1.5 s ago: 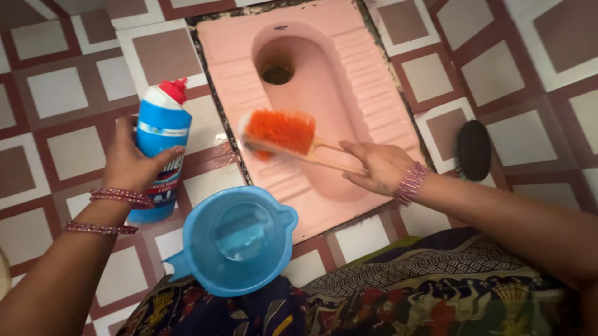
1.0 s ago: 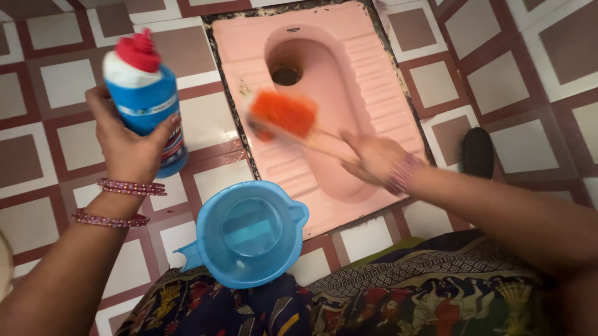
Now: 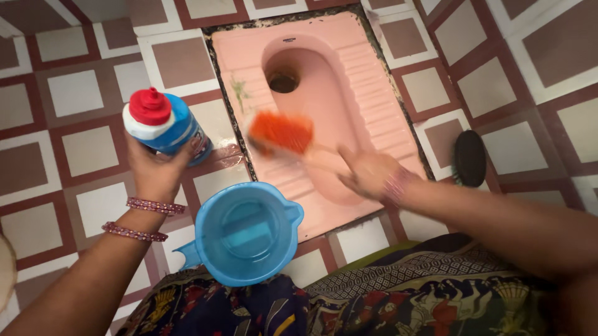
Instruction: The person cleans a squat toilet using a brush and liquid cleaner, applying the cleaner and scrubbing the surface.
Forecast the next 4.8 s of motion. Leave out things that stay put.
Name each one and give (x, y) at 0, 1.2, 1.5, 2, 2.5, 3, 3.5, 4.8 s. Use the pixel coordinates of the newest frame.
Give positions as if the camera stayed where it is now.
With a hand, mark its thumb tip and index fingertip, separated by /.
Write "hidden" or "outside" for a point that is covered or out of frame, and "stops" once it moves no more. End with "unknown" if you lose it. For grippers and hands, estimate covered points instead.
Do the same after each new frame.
orange-bristled toilet brush: (297, 145) (256, 36) (252, 65) (239, 51) (349, 98) (432, 24) (432, 21) (408, 98)
blue cleaner bottle with red cap: (169, 129) (163, 114) (166, 113) (166, 117) (202, 92) (301, 100) (315, 87) (316, 33)
left hand: (196, 139)/(147, 108) (191, 129)/(152, 102) (195, 128)/(151, 98) (195, 132)/(146, 101) (218, 115)/(186, 74) (319, 114)/(329, 85) (342, 84)/(342, 72) (315, 62)/(300, 23)
right hand: (342, 177)/(344, 147) (261, 77)/(278, 66) (270, 115)/(267, 80) (259, 93)/(275, 77) (382, 148)/(391, 116) (442, 76)/(461, 60) (441, 70)/(465, 54) (433, 131)/(450, 120)

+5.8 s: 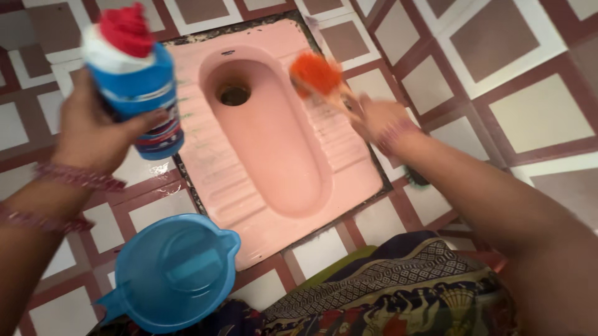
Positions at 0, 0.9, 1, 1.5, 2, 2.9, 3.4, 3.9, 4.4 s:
orange-bristled toilet brush: (327, 86) (311, 118) (290, 90) (346, 173) (334, 61) (326, 43) (291, 31) (220, 48) (306, 28)
blue cleaner bottle with red cap: (140, 89) (174, 115) (172, 117) (177, 124) (181, 127) (175, 123) (177, 119) (175, 119) (181, 122)
left hand: (159, 116)/(116, 65) (191, 136)/(160, 88) (190, 141)/(158, 93) (193, 145)/(165, 101) (197, 147)/(171, 104) (191, 144)/(165, 99) (192, 141)/(167, 98) (190, 141)/(164, 94) (195, 146)/(167, 99)
right hand: (351, 121)/(355, 99) (348, 131)/(347, 112) (333, 98)/(333, 89) (391, 200)/(391, 171) (351, 96)/(371, 83) (342, 84)/(356, 75) (296, 70)/(313, 62) (236, 102)/(252, 88) (296, 63)/(310, 58)

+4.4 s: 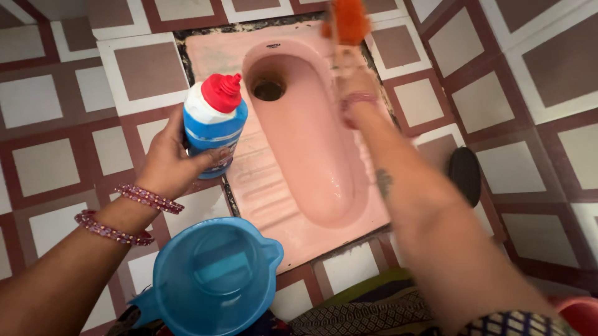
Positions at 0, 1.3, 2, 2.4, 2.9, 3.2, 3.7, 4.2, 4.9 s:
orange-bristled toilet brush: (347, 35) (403, 123) (354, 52) (402, 144) (360, 62) (395, 129) (394, 109) (405, 129) (386, 118)
blue cleaner bottle with red cap: (214, 128) (206, 143) (205, 145) (200, 152) (214, 149) (209, 150) (214, 152) (198, 160) (175, 168)
left hand: (227, 155)/(202, 103) (223, 159)/(204, 109) (222, 157)/(199, 107) (222, 158)/(201, 108) (226, 160)/(205, 111) (225, 157)/(206, 110) (226, 159)/(204, 109) (223, 159)/(200, 108) (194, 173)/(167, 124)
right hand: (333, 71)/(347, 66) (428, 169)/(441, 141) (361, 100)/(379, 87) (430, 190)/(443, 160) (373, 107)/(392, 89) (418, 174)/(431, 149) (412, 149)/(431, 137) (428, 176)/(442, 160) (411, 164)/(423, 142)

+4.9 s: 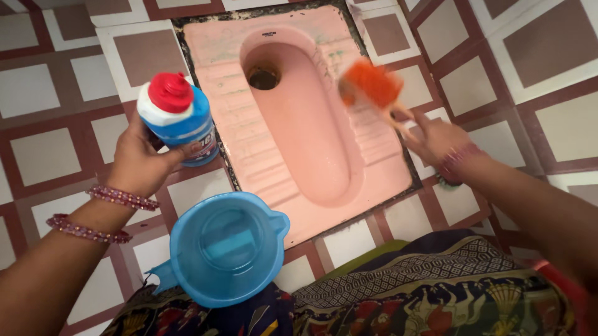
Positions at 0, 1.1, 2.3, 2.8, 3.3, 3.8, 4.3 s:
orange-bristled toilet brush: (381, 98) (394, 168) (373, 86) (377, 108) (381, 132) (363, 63) (288, 33)
blue cleaner bottle with red cap: (182, 122) (185, 118) (195, 110) stops
blue plastic mug: (227, 248) (227, 248) (227, 248) (244, 242) (238, 207) (228, 206) (217, 195)
left hand: (197, 148)/(170, 102) (200, 146)/(172, 99) (195, 150)/(146, 103) (208, 225)/(201, 197) (195, 182)/(182, 177) (188, 184)/(175, 179) (185, 188)/(174, 183)
right hand: (405, 142)/(417, 121) (436, 204)/(436, 169) (387, 134)/(402, 124) (399, 152)/(411, 134) (411, 168)/(422, 148) (350, 103)/(367, 105) (279, 83)/(296, 85)

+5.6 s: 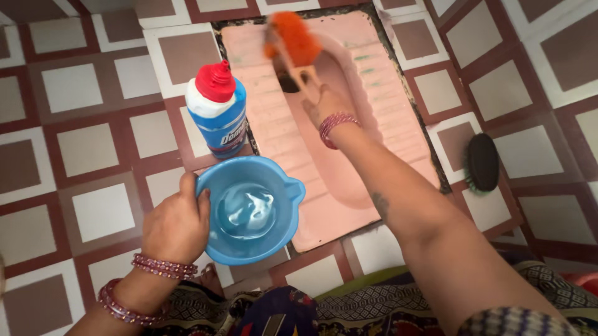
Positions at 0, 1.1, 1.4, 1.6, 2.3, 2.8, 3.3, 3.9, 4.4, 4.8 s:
orange-bristled toilet brush: (296, 56) (254, 46) (257, 56) (285, 55) (268, 72) (245, 38) (260, 61) (294, 80) (308, 43) (347, 36)
right hand: (299, 104)/(314, 86) (267, 100)/(284, 86) (277, 105)/(295, 91) (288, 102)/(309, 93) (289, 125)/(303, 103) (257, 92)/(278, 76) (279, 115)/(295, 98) (320, 128)/(335, 103) (307, 91)/(321, 83) (334, 79)/(325, 50)

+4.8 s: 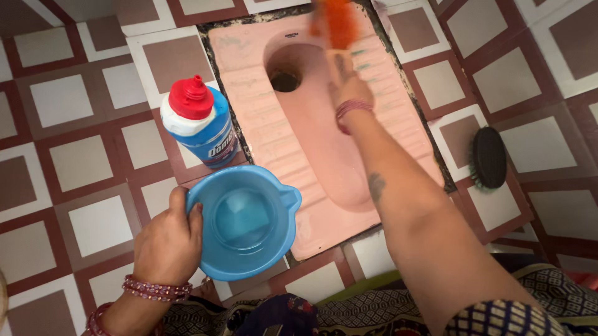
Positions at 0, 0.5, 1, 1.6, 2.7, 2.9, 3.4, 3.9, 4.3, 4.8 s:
orange-bristled toilet brush: (336, 37) (350, 38) (371, 42) (370, 57) (375, 73) (393, 100) (404, 111) (455, 159) (400, 59) (447, 143)
blue plastic mug: (240, 222) (275, 210) (297, 203) (304, 196) (302, 197) (303, 198) (298, 198) stops
left hand: (199, 206)/(186, 201) (236, 195)/(225, 183) (262, 186)/(252, 172) (268, 177)/(261, 169) (264, 181)/(257, 174) (266, 181)/(257, 174) (261, 180)/(252, 172) (257, 179)/(247, 166) (257, 181)/(248, 168) (258, 181)/(248, 172)
right hand: (326, 81)/(315, 52) (357, 81)/(377, 74) (379, 83)/(400, 66) (384, 104)/(401, 82) (395, 116)/(413, 98) (426, 139)/(439, 123) (435, 148)/(449, 126) (484, 202)/(497, 174) (411, 101)/(434, 92) (468, 186)/(485, 156)

